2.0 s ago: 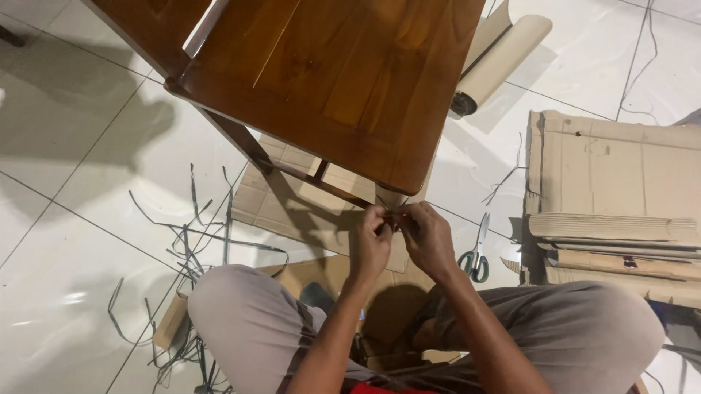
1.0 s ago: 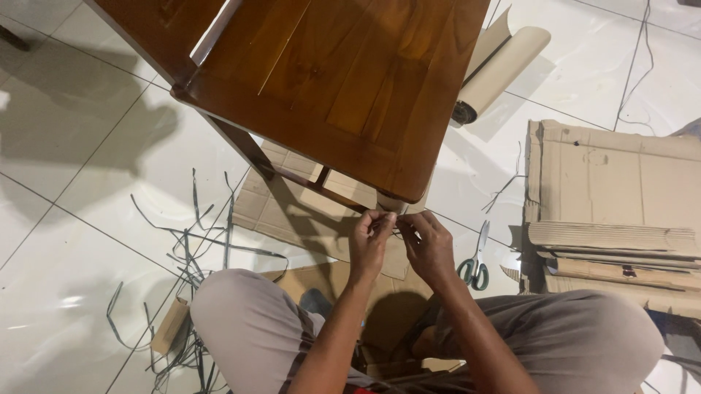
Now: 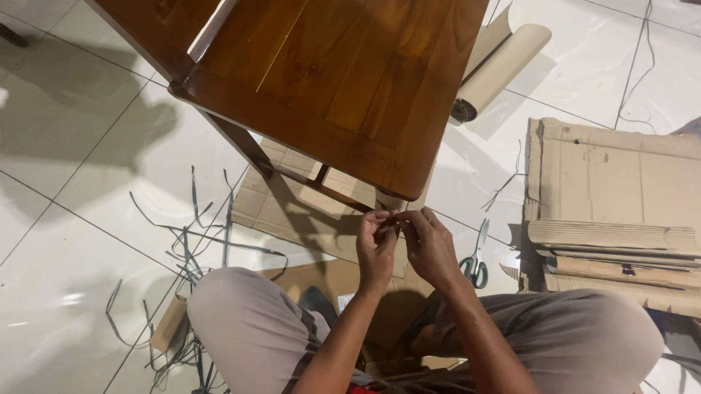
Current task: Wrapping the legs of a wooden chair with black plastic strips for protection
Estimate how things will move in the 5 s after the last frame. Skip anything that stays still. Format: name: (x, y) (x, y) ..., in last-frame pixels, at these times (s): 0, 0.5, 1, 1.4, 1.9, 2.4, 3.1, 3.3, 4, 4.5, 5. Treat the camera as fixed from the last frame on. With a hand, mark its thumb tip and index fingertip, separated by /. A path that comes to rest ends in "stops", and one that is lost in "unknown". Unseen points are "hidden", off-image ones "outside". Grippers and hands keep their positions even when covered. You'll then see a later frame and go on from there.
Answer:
left hand: (398, 226)/(389, 215) (396, 219)/(398, 218) (378, 210)/(381, 217) (384, 223)/(392, 222) (389, 228)/(392, 221) (384, 220)/(386, 216) (391, 216)/(398, 212) (392, 221)/(397, 214) (403, 225)/(405, 222) (407, 234)/(408, 230) (395, 234)/(396, 224)
right hand: (404, 225)/(399, 221) (411, 225)/(409, 220) (414, 222)/(412, 219) (414, 225)/(405, 220) (409, 223)/(400, 225) (414, 205)/(409, 215) (414, 227)/(404, 215) (417, 228)/(407, 215) (404, 233)/(399, 229) (402, 221)/(407, 222) (402, 221)/(401, 219)

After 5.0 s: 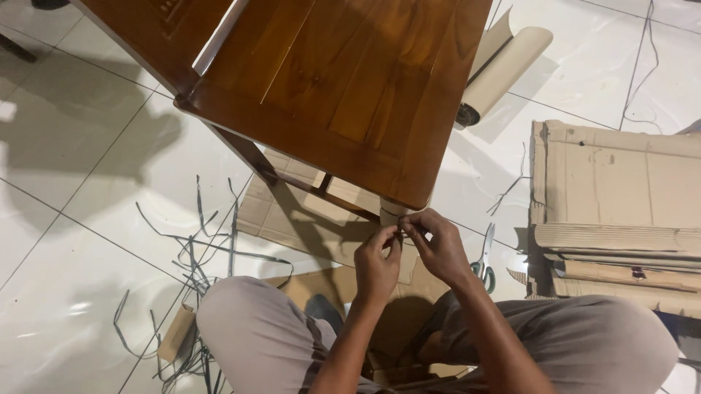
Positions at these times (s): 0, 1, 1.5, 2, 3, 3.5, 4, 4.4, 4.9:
left hand: (397, 239)/(397, 230) (399, 223)/(401, 224) (399, 223)/(399, 225) (396, 220)/(398, 225) (393, 231)/(392, 225) (393, 228)/(395, 223) (386, 223)/(385, 223) (404, 227)/(407, 232) (403, 222)/(402, 229)
right hand: (403, 226)/(402, 224) (408, 228)/(404, 227) (407, 225)/(406, 223) (408, 226)/(400, 227) (403, 230)/(398, 228) (403, 229)/(401, 226) (416, 224)/(417, 225) (411, 237)/(413, 241) (407, 241)/(408, 252)

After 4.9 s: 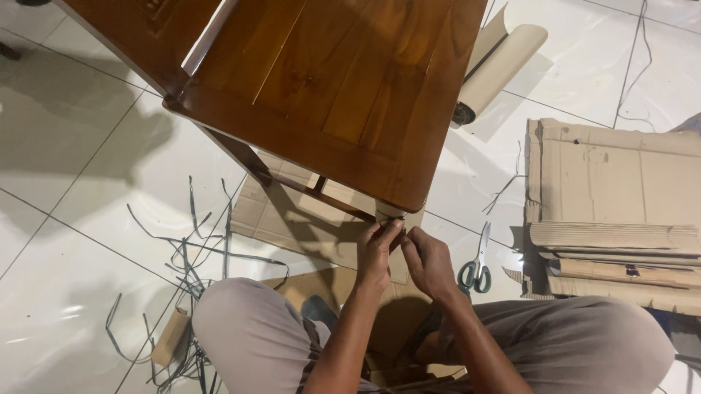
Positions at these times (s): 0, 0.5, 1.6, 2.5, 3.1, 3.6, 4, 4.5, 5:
wooden chair: (334, 86) (334, 86) (334, 86) (334, 86) (357, 34) (354, 54) (358, 54) stops
black plastic strip: (398, 220) (397, 219) (460, 149) stops
left hand: (401, 220)/(400, 228) (405, 221)/(402, 228) (376, 212)/(372, 215) (263, 97)/(276, 121) (295, 97)/(299, 103) (305, 138)/(308, 132) (311, 142)/(314, 142) (392, 181)/(385, 177) (437, 182)/(423, 165)
right hand: (405, 239)/(406, 250) (405, 238)/(404, 251) (416, 204)/(426, 179) (447, 135)/(468, 105) (477, 93)/(488, 64) (494, 102)/(490, 74) (502, 99)/(495, 77) (513, 127)/(500, 111) (483, 180)/(473, 179)

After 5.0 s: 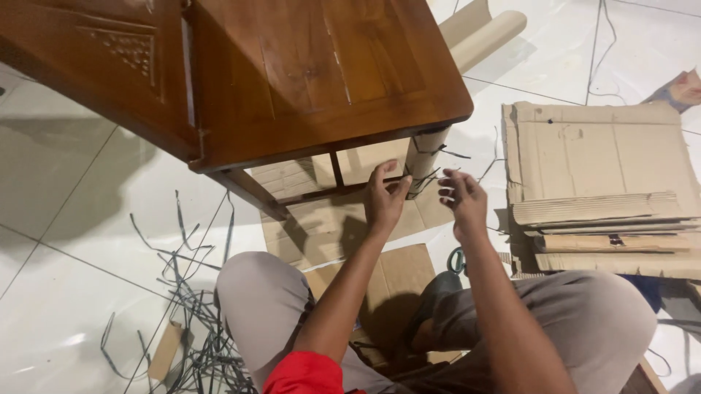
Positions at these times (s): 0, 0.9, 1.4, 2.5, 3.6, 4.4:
notched folded cardboard strip: (613, 242) (613, 242) (613, 242) (613, 242) (601, 228) (506, 228)
left hand: (411, 179)/(396, 163) (438, 233)/(441, 229) (425, 272)/(419, 275) (439, 269)/(440, 269) (435, 262)/(438, 262) (436, 243)/(437, 231)
right hand: (457, 173)/(448, 173) (455, 220)/(449, 219) (469, 230)/(467, 229) (519, 246)/(531, 247) (540, 237)/(539, 244) (435, 259)/(432, 250)

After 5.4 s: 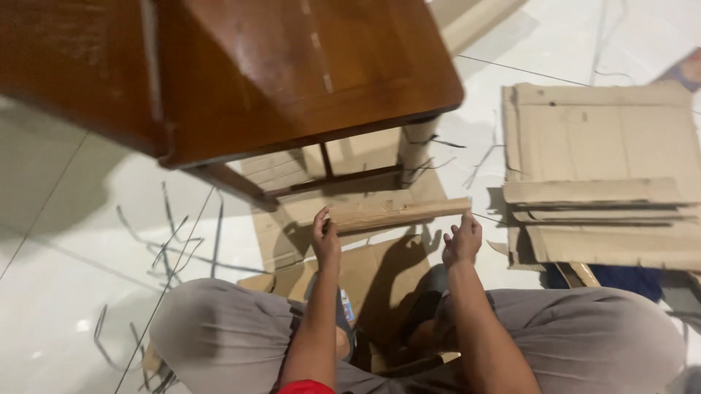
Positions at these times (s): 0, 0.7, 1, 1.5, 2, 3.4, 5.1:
notched folded cardboard strip: (399, 213) (331, 197) (330, 192) (335, 190) (331, 188) (338, 180) (337, 178)
left hand: (336, 223)/(330, 206) (276, 210)/(262, 196) (279, 202)/(264, 189) (283, 201)/(265, 192) (283, 205)/(268, 194) (325, 194)/(326, 192) (328, 184)/(328, 167)
right hand: (466, 209)/(468, 214) (393, 173)/(398, 171) (396, 177)/(400, 175) (392, 192)/(405, 168) (371, 190)/(361, 178) (364, 175)/(362, 165) (359, 184)/(363, 175)

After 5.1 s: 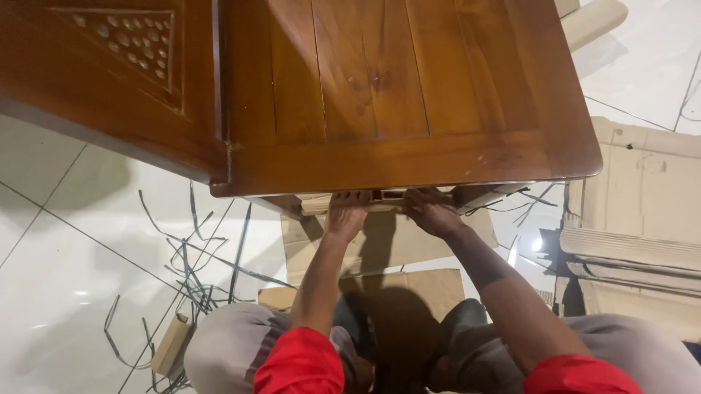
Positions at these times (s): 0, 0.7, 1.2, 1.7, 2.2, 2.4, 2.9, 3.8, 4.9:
left hand: (365, 203)/(369, 186) (359, 203)/(367, 185) (359, 202)/(367, 184) (386, 212)/(379, 202) (392, 206)/(395, 195) (394, 206)/(396, 192) (396, 204)/(398, 190) (407, 215)/(408, 193) (414, 211)/(412, 204)
right hand: (399, 211)/(405, 201) (398, 211)/(403, 197) (396, 212)/(399, 193) (399, 210)/(400, 197) (405, 198)/(403, 194) (408, 201)/(404, 196) (409, 202)/(404, 195) (430, 209)/(422, 199) (424, 211)/(423, 206)

